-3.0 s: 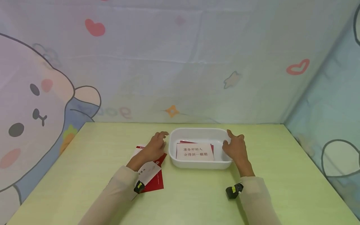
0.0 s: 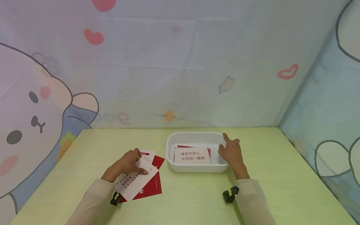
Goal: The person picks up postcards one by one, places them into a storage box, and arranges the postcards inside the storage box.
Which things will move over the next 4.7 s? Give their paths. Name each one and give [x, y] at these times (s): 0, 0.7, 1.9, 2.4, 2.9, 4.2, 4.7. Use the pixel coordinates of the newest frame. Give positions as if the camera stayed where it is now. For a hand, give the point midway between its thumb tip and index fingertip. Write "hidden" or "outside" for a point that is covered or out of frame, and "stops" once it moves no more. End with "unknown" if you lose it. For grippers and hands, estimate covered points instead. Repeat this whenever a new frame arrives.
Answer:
white postcard with red lettering: [136, 179] [136, 175] [144, 167] [146, 165] [147, 164] [156, 161] [162, 158]
left hand: [151, 162] [153, 157] [157, 147] [160, 145] [162, 144] [172, 142] [177, 140]

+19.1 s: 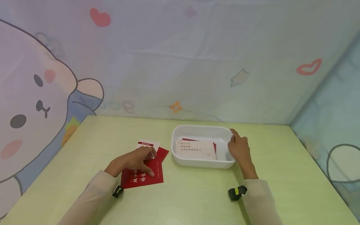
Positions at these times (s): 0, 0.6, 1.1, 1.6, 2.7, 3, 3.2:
red postcard with white lettering: [142, 173] [142, 171] [144, 167] [147, 164] [164, 155] [173, 151] [176, 149]
left hand: [162, 161] [163, 160] [165, 156] [166, 150] [178, 139] [183, 137] [186, 135]

